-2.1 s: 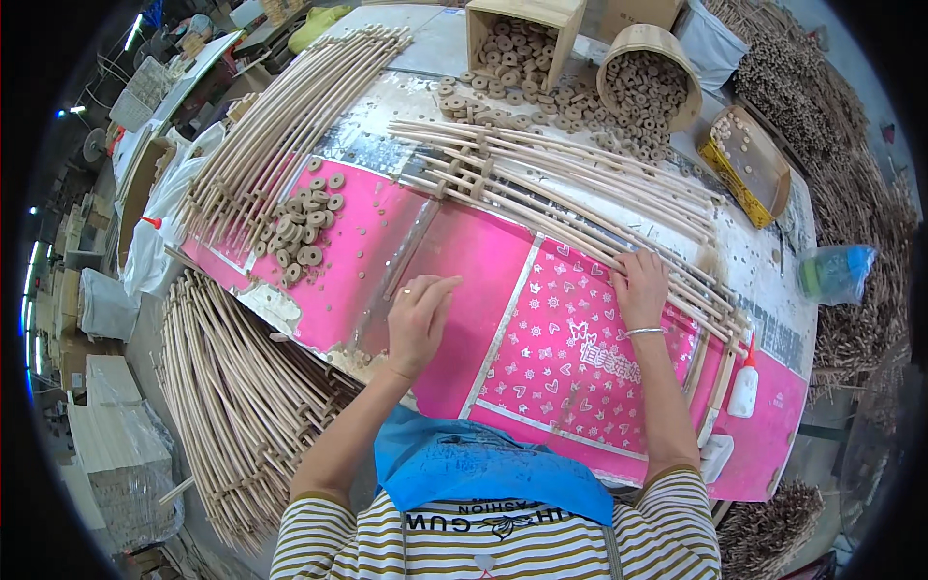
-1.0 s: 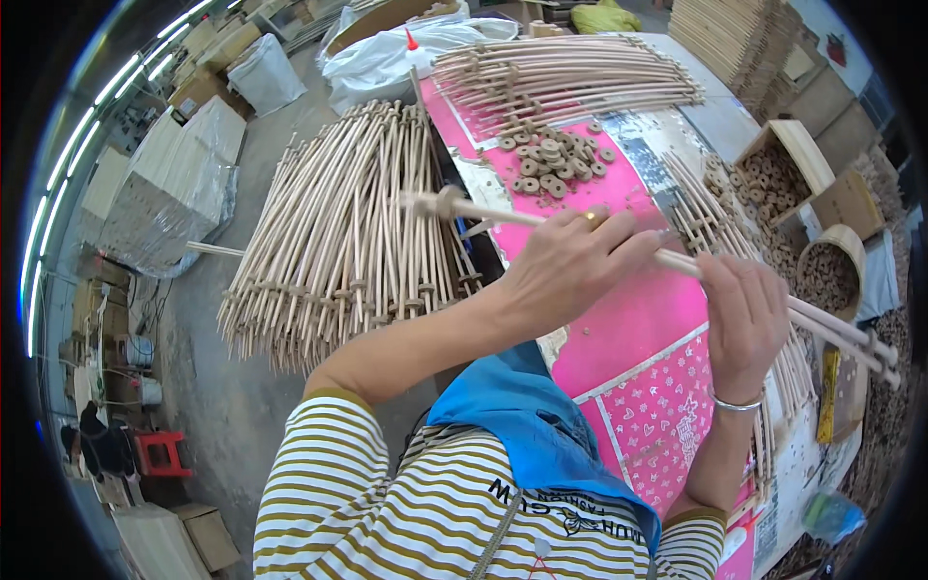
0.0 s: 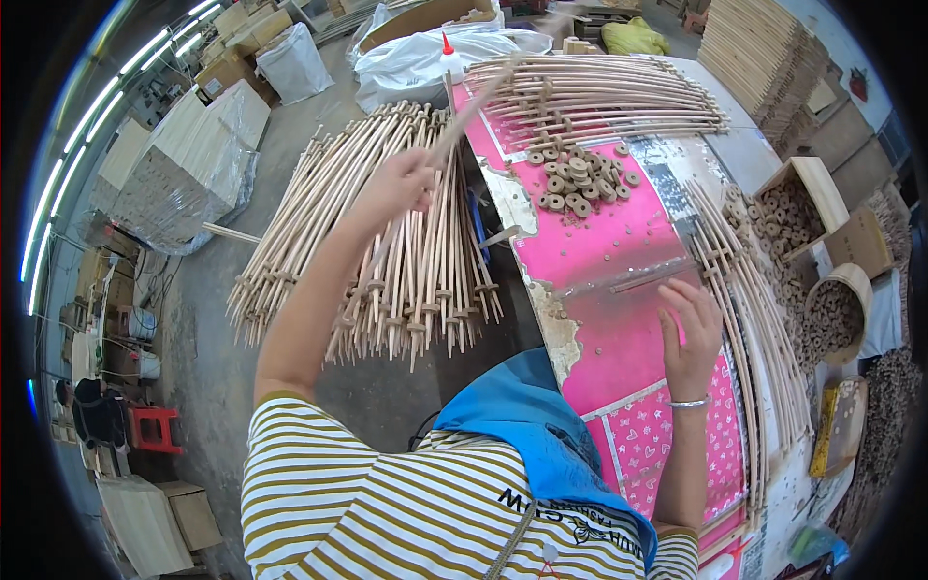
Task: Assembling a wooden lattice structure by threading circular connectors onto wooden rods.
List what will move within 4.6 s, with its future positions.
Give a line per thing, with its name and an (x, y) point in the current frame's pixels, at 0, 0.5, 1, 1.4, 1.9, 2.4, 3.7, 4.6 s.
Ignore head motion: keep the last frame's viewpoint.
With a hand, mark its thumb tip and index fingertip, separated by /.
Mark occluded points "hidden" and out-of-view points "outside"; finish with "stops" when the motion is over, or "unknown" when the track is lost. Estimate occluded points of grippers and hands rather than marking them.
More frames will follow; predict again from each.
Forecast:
bunch of wooden rods with discs: (429, 167) (402, 210) (411, 227) (383, 227) (383, 227) (383, 227) hidden hidden
bunch of wooden rods with discs: (737, 336) (737, 336) (737, 336) (737, 336) (753, 380) (743, 371) (371, 204) (382, 224)
left hand: (430, 174)/(441, 170) (401, 200)/(403, 202) (409, 222)/(410, 217) (363, 225)/(363, 210) (634, 315)/(650, 312) (676, 356)/(685, 353) (377, 180)/(385, 182) (386, 205)/(387, 210)
right hand: (666, 309)/(667, 287) (666, 351)/(666, 336) (677, 370)/(677, 360) (681, 363)/(682, 353) (743, 406)/(750, 400) (727, 401)/(741, 389) (690, 348)/(689, 329) (724, 386)/(729, 376)

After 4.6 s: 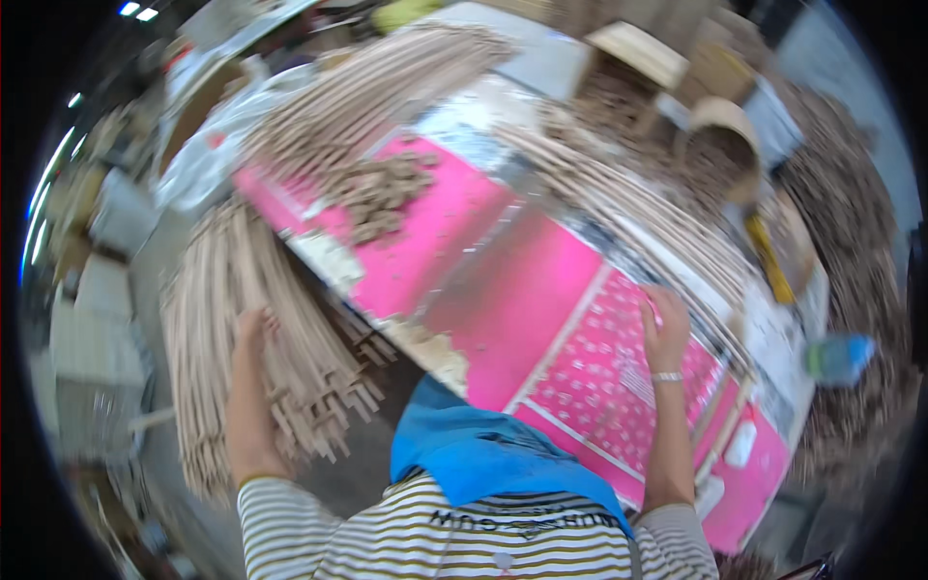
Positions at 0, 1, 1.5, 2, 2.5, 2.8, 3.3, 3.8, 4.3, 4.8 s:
bunch of wooden rods with discs: (652, 268) (675, 265) (485, 308) (249, 315) (273, 288) (278, 292) (277, 300) hidden hidden hidden
white work glove: (709, 496) (709, 496) (709, 496) (709, 496) (709, 496) (709, 496) (709, 496) (709, 496) (708, 506) (714, 383)
left hand: (260, 303)/(264, 307) (329, 300)/(329, 280) (486, 320)/(491, 272) (251, 300)/(256, 293) (274, 268)/(274, 271) (281, 277)/(279, 279) (280, 288)/(274, 276) (289, 240)/(283, 221) (506, 351)/(521, 343) (493, 348)/(508, 340)
right hand: (646, 304)/(646, 292) (696, 291)/(695, 277) (537, 303)/(517, 288) (530, 339)/(515, 319) (576, 352)/(573, 334) (575, 347)/(572, 329) (570, 348)/(566, 332) (595, 370)/(602, 349) (693, 513)/(705, 507) (703, 392)/(704, 385)

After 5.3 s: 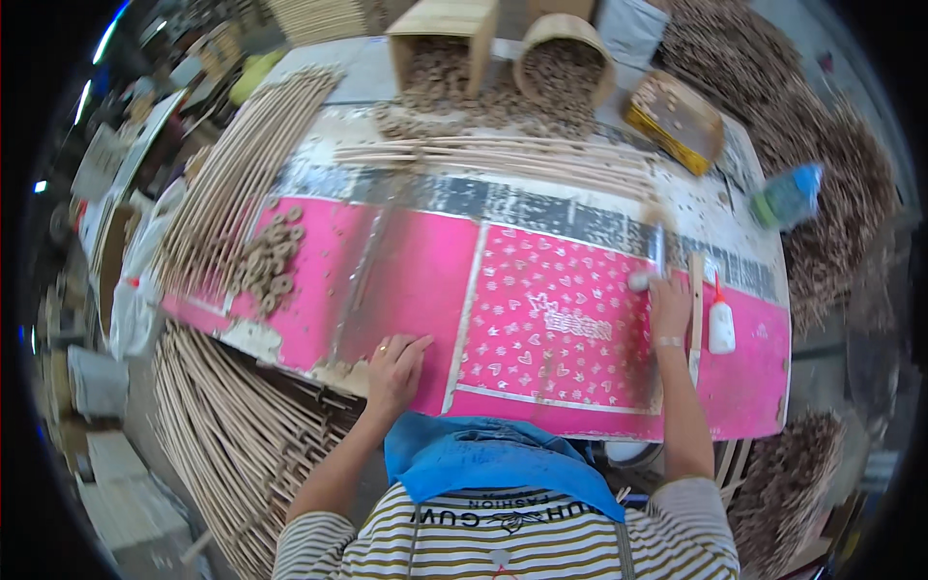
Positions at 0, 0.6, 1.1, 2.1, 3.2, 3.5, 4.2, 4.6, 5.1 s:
white work glove: (642, 280) (373, 204) (490, 317) (741, 378) stops
bunch of knobbed rods with one ring each: (508, 157) (508, 157) (508, 157) (473, 144) (514, 279) (512, 275) stops
left hand: (420, 354)/(428, 337) (344, 359)/(341, 345) (383, 261)/(375, 237) (425, 150)/(453, 128) (453, 310)/(469, 262) unknown
right hand: (657, 289)/(654, 283) (392, 215)/(390, 211) (507, 337)/(499, 319) (732, 410)/(747, 401) (614, 546)/(605, 578) (608, 552)/(603, 573) (611, 549)/(623, 577) (612, 550)/(615, 563) (625, 561)/(621, 561)

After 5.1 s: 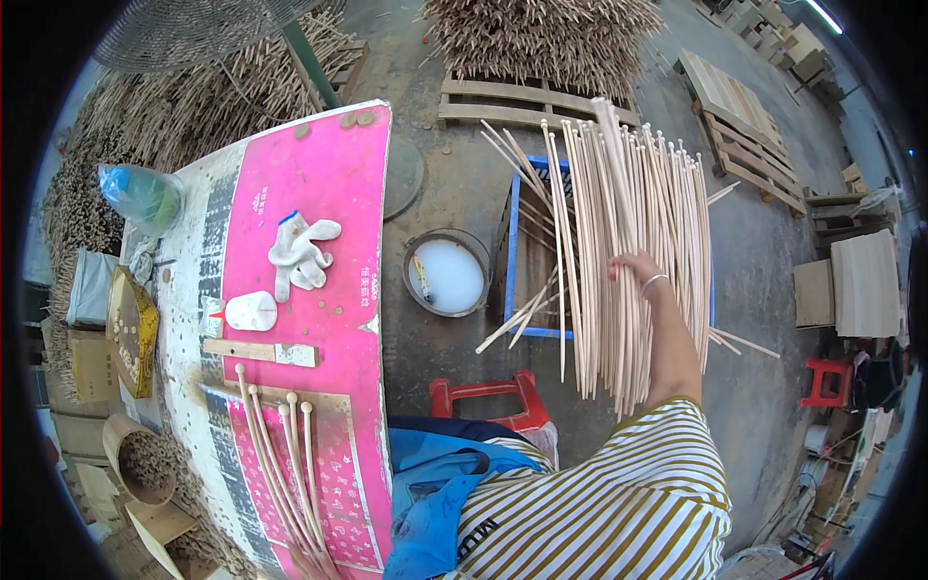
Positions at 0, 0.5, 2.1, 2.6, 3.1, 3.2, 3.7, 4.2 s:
bunch of knobbed rods with one ring each: (294, 500) (306, 502) outside outside (332, 519) (349, 519) (376, 540) (373, 548)
bundle of plain knobbed wooden rods: (629, 246) (660, 219) (138, 445) (237, 480) (166, 419) (169, 437) (294, 515) (281, 514)
left hand: (323, 552)/(292, 543) (331, 543)/(292, 537) (184, 504)/(158, 502) (224, 547)/(201, 535) (322, 492)/(291, 481) (346, 496)/(314, 482) (357, 499)/(326, 488) (347, 500)/(319, 492)
right hand: (614, 261)/(614, 263) (640, 247)/(633, 242) (187, 533)/(165, 512) (250, 429)/(222, 434) (226, 432)/(204, 404) (223, 441)/(201, 418) (302, 482)/(282, 485) (278, 483)/(271, 472)

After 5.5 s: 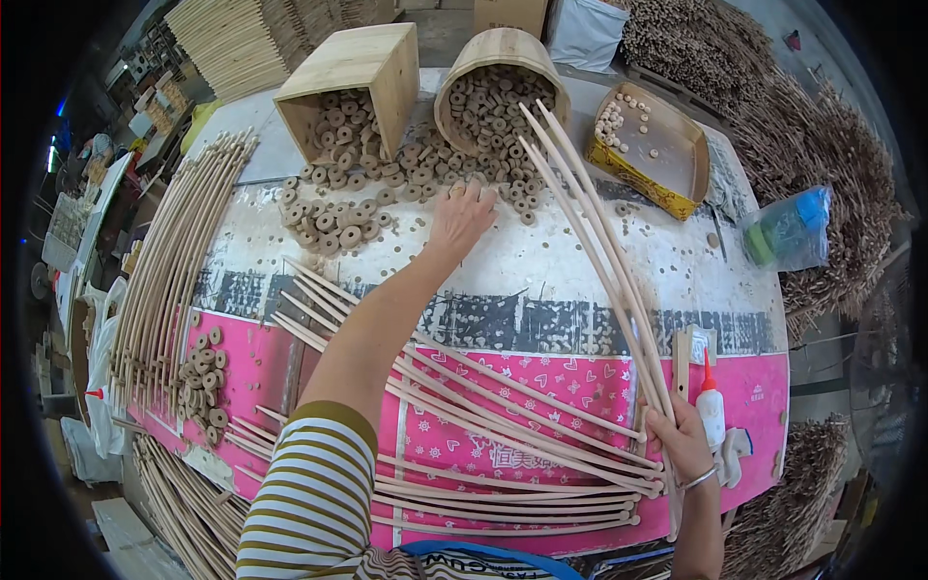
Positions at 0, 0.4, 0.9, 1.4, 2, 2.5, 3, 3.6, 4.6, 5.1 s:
bundle of plain knobbed wooden rods: (616, 283) (596, 295) (565, 305) (560, 308) (535, 257) (532, 303) (525, 308) (538, 281) (519, 315) (501, 326)
handful of brown ring connectors: (464, 188) (431, 181) (416, 216) (407, 230) (420, 293) (359, 247) (352, 250) (434, 343) (353, 232) (339, 242)
left hand: (493, 214)/(485, 200) (449, 173)/(446, 180) (406, 188)/(428, 192) (410, 198)/(427, 200) (443, 259)/(452, 265) (359, 219)/(374, 218) (357, 213)/(380, 219) (497, 302)/(508, 317) (358, 195)/(374, 193) (346, 203)/(363, 211)
right hand: (649, 413)/(641, 403) (630, 426)/(624, 418) (621, 439)/(618, 423) (609, 434)/(607, 420) (597, 359)/(599, 345) (607, 418)/(600, 408) (604, 424)/(596, 414) (589, 396)/(581, 387) (589, 407)/(578, 399) (581, 419)/(573, 423)

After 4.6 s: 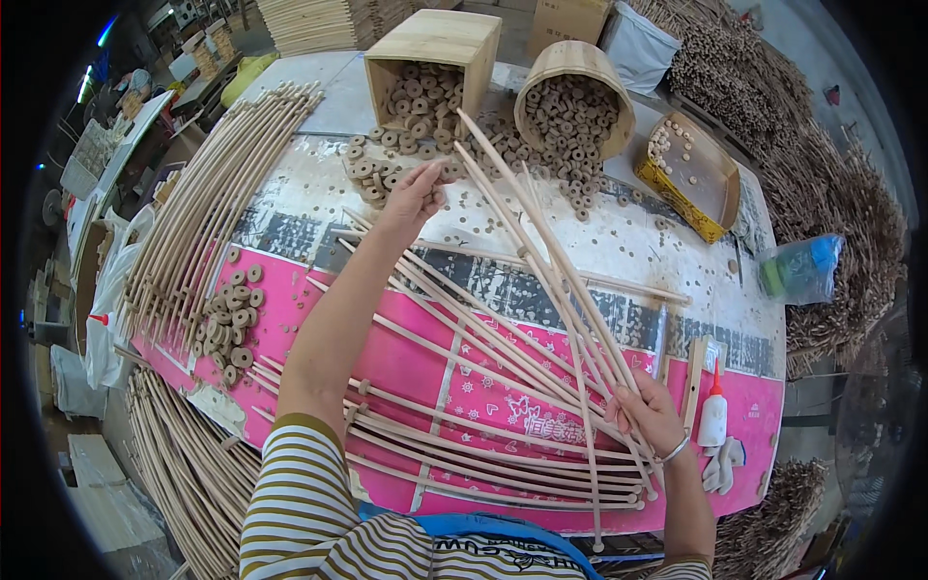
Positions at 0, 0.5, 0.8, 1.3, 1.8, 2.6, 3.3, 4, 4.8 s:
bundle of plain knobbed wooden rods: (568, 297) (551, 305) (565, 284) (549, 296) (531, 315) (559, 304) (541, 342) (567, 293) (529, 347)
handful of brown ring connectors: (431, 194) (419, 200) (506, 267) (410, 220) (410, 225) (415, 234) (403, 212) hidden hidden
left hand: (435, 163)/(447, 165) (423, 167)/(436, 178) (530, 249)/(541, 258) (399, 192)/(428, 196) (390, 185)/(427, 206) (415, 223)/(422, 204) (396, 201)/(407, 188) (486, 270)/(482, 234) (530, 347)/(539, 360)
right hand: (620, 388)/(609, 381) (611, 399)/(602, 403) (607, 362)/(596, 357) (619, 399)/(607, 385) (609, 415)/(598, 403) (625, 393)/(617, 376) (615, 413)/(607, 392) (596, 333)/(584, 325) (525, 366)/(540, 327)

